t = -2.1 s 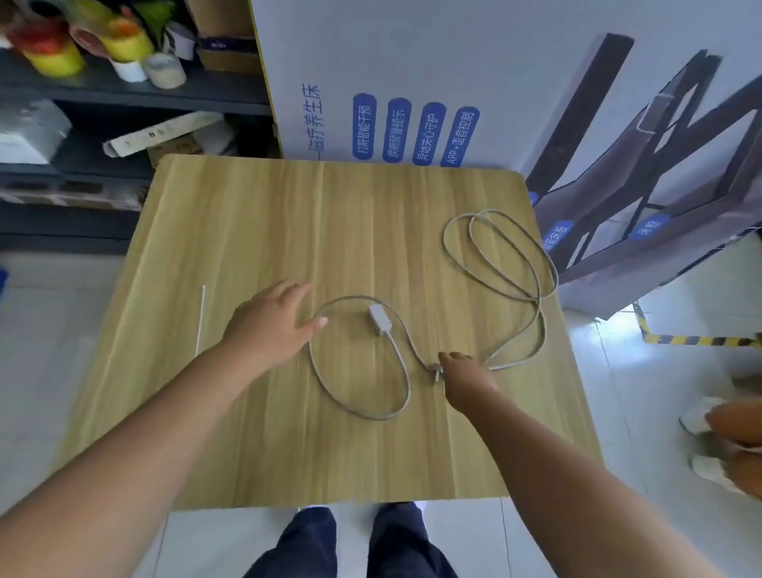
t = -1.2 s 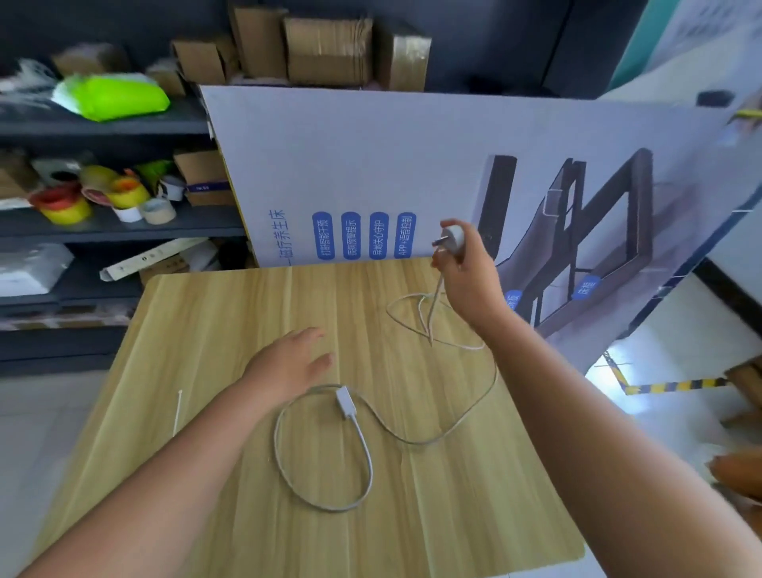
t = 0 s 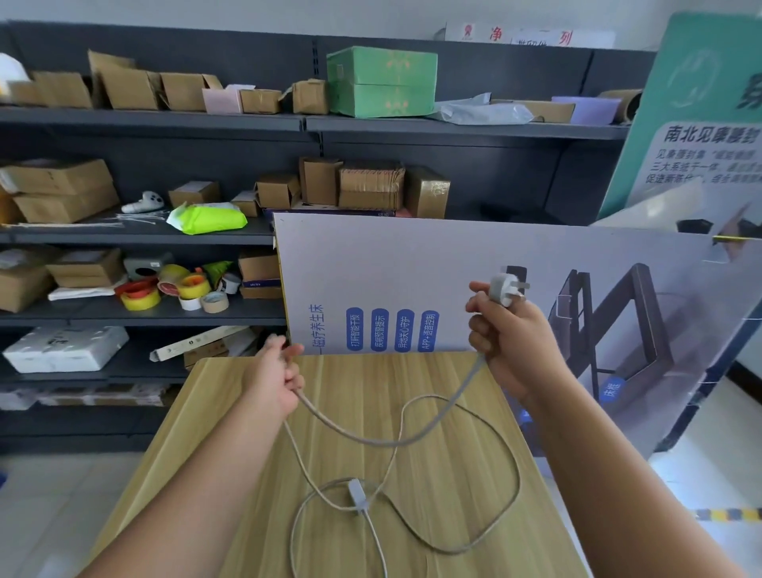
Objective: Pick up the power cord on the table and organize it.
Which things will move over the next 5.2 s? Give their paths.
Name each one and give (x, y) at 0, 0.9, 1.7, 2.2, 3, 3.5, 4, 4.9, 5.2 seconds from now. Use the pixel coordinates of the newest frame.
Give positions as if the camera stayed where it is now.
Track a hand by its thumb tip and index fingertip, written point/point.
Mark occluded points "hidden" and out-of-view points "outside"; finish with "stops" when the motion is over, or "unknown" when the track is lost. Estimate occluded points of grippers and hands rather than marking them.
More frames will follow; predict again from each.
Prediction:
grey power extension cord: (399, 443) (428, 449) (441, 452) (425, 437) (442, 401) (466, 416) (451, 418) (462, 396) (435, 407)
left hand: (283, 342)/(288, 336) (335, 405)/(338, 360) (377, 342)/(369, 311) (407, 299)/(409, 303) (388, 458)/(398, 458) (386, 341)/(396, 327) (442, 408)/(453, 385) (399, 348)/(399, 331) (429, 311)/(412, 335)
right hand: (478, 298)/(470, 288) (384, 342)/(396, 374) (436, 337)/(435, 374) (420, 330)/(400, 356) (442, 285)/(448, 319) (437, 338)/(456, 351) (434, 336)/(454, 347) (427, 337)/(437, 350) (397, 362)/(406, 365)

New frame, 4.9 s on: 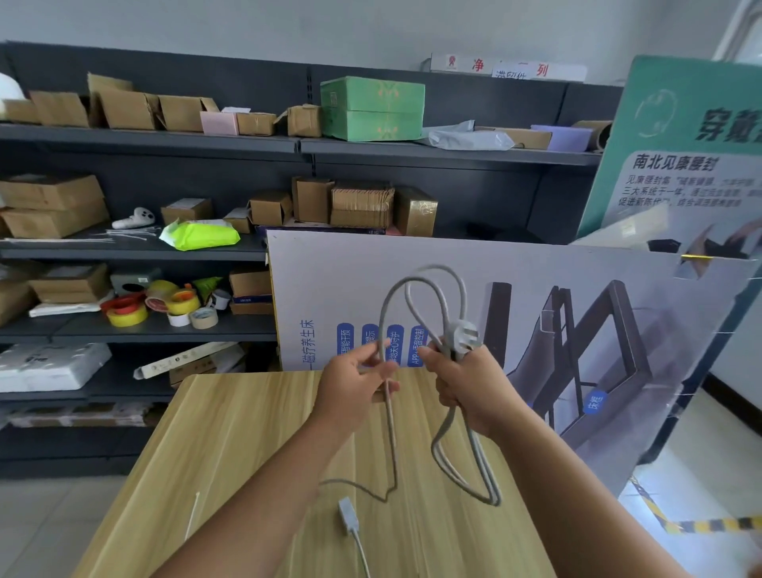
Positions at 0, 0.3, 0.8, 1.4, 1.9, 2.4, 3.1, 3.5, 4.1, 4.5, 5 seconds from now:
grey power extension cord: (454, 405) (429, 415) (462, 392) (486, 398) (437, 400) (449, 391) (476, 390) (441, 393) (477, 348) (477, 346) (445, 385)
left hand: (393, 360)/(394, 344) (423, 324)/(407, 347) (383, 446)/(369, 467) (340, 374)/(336, 355) (415, 350)/(431, 323) (372, 360)/(355, 317) (406, 341)/(408, 320) (442, 316)/(415, 316) (429, 512)/(435, 527) (377, 521)/(375, 502) (368, 382)/(374, 324)
right hand: (421, 349)/(431, 361) (392, 373)/(401, 375) (468, 294)/(472, 323) (448, 336)/(470, 344) (418, 326)/(417, 345) (421, 330)/(426, 342) (441, 351)/(456, 355) (413, 355)/(424, 374) (487, 269)/(494, 291) (480, 268)/(492, 291) (428, 328)/(431, 342)

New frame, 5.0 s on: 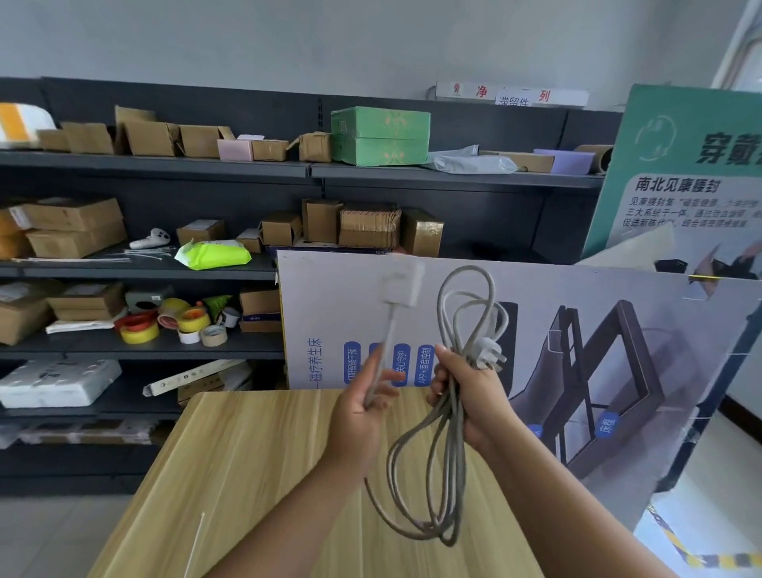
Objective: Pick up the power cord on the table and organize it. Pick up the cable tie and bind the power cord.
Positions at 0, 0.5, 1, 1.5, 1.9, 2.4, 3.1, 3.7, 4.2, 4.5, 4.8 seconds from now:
grey power extension cord: (451, 405) (424, 429) (439, 417) (445, 419) (450, 436) (333, 494) (77, 542) (77, 555) (206, 468) (288, 424) (355, 410)
white cable tie: (194, 546) (194, 546) (194, 546) (194, 546) (194, 546) (194, 546) (194, 546) (134, 518) (219, 481) (342, 472) (440, 474)
left hand: (376, 401)/(382, 344) (417, 372)/(394, 359) (432, 407)/(414, 365) (417, 438)/(427, 415) (449, 445)/(450, 431) (353, 505)/(348, 507) (101, 526)/(85, 550) (100, 547)/(88, 561) (224, 461)/(228, 466) (305, 420)/(300, 431) (375, 406)/(369, 420)
right hand: (435, 349)/(437, 363) (431, 361)/(418, 353) (430, 362)/(424, 375) (438, 369)/(453, 379) (442, 387)/(451, 397) (316, 456)/(313, 469) (210, 512)/(206, 509) (196, 508)/(195, 510) (234, 456)/(230, 461) (336, 421)/(329, 416) (391, 401)/(388, 406)

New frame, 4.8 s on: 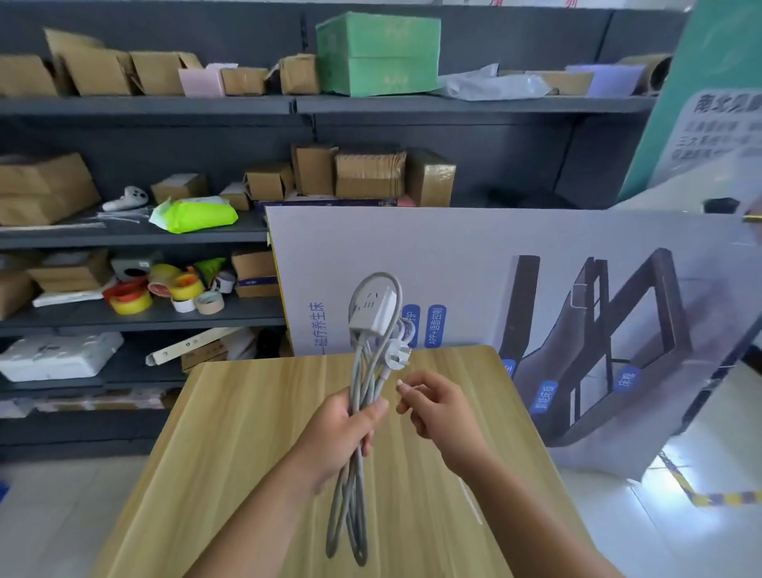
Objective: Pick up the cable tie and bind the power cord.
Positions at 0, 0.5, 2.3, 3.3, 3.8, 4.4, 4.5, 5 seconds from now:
grey power extension cord: (360, 405) (394, 421) (320, 408) (326, 412) (316, 416) (323, 426) (323, 428) (327, 431)
white cable tie: (469, 498) hidden (412, 420) (368, 406) (378, 402) (358, 408) (359, 410) (361, 419)
left hand: (384, 400)/(377, 417) (433, 435)/(420, 433) (346, 390)/(360, 387) (365, 408)/(360, 385) (355, 401)/(355, 384) (364, 406)/(366, 379) (365, 407)/(368, 378) (370, 408)/(369, 381)
right hand: (402, 390)/(399, 395) (421, 414)/(402, 422) (330, 403)/(321, 393) (375, 404)/(394, 401) (467, 395)/(446, 378) (404, 419)/(398, 402) (401, 419)/(394, 405) (399, 426)/(392, 412)

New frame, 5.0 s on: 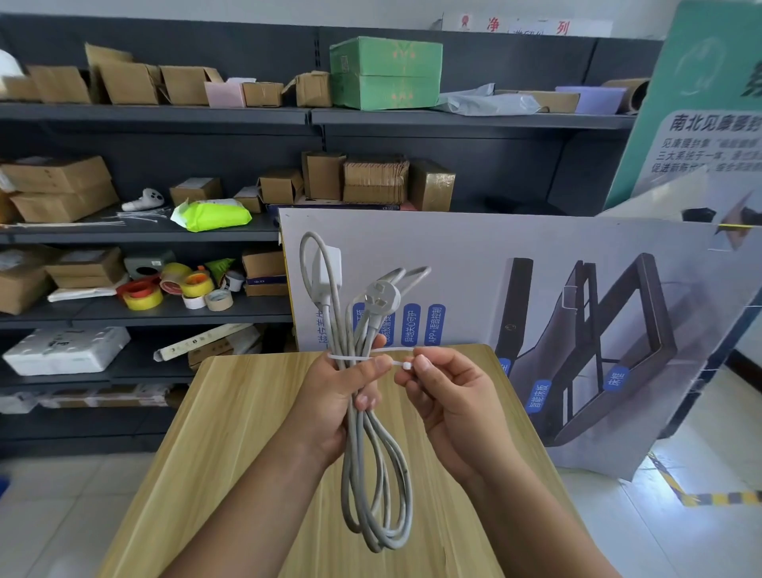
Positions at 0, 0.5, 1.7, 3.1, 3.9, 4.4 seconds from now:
grey power extension cord: (354, 381) (349, 364) (347, 362) (361, 369) (353, 385) (376, 384)
white cable tie: (393, 349) (393, 342) (384, 344) (426, 368) (445, 361) (462, 354)
left hand: (391, 361)/(388, 343) (386, 356)/(378, 345) (393, 353)/(367, 340) (396, 362)/(383, 342) (365, 369)/(362, 349) (389, 366)/(389, 352)
right hand: (419, 364)/(412, 357) (402, 370)/(400, 352) (408, 378)/(410, 379) (405, 362)/(403, 367) (427, 352)/(432, 368) (469, 344)/(464, 355)

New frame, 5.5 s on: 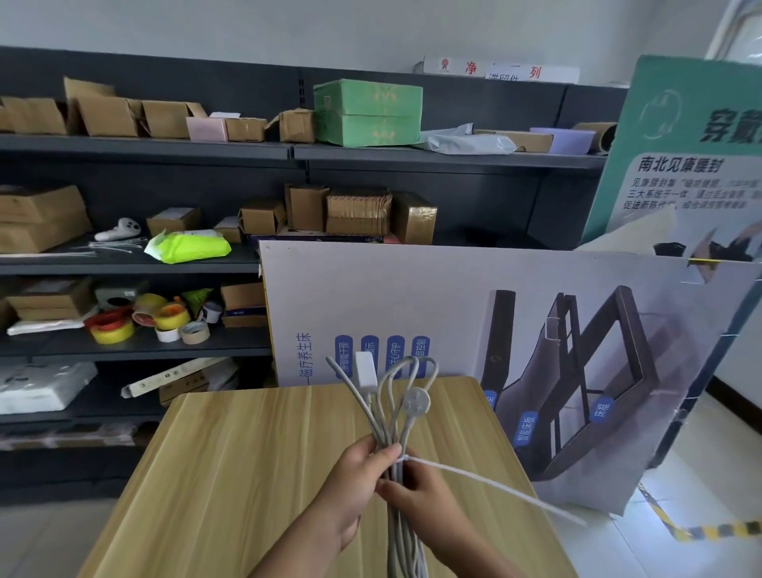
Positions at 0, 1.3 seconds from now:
grey power extension cord: (394, 459) outside
white cable tie: (482, 479) outside
left hand: (396, 448)/(409, 447) (256, 567)/outside
right hand: (378, 486)/(373, 459) outside

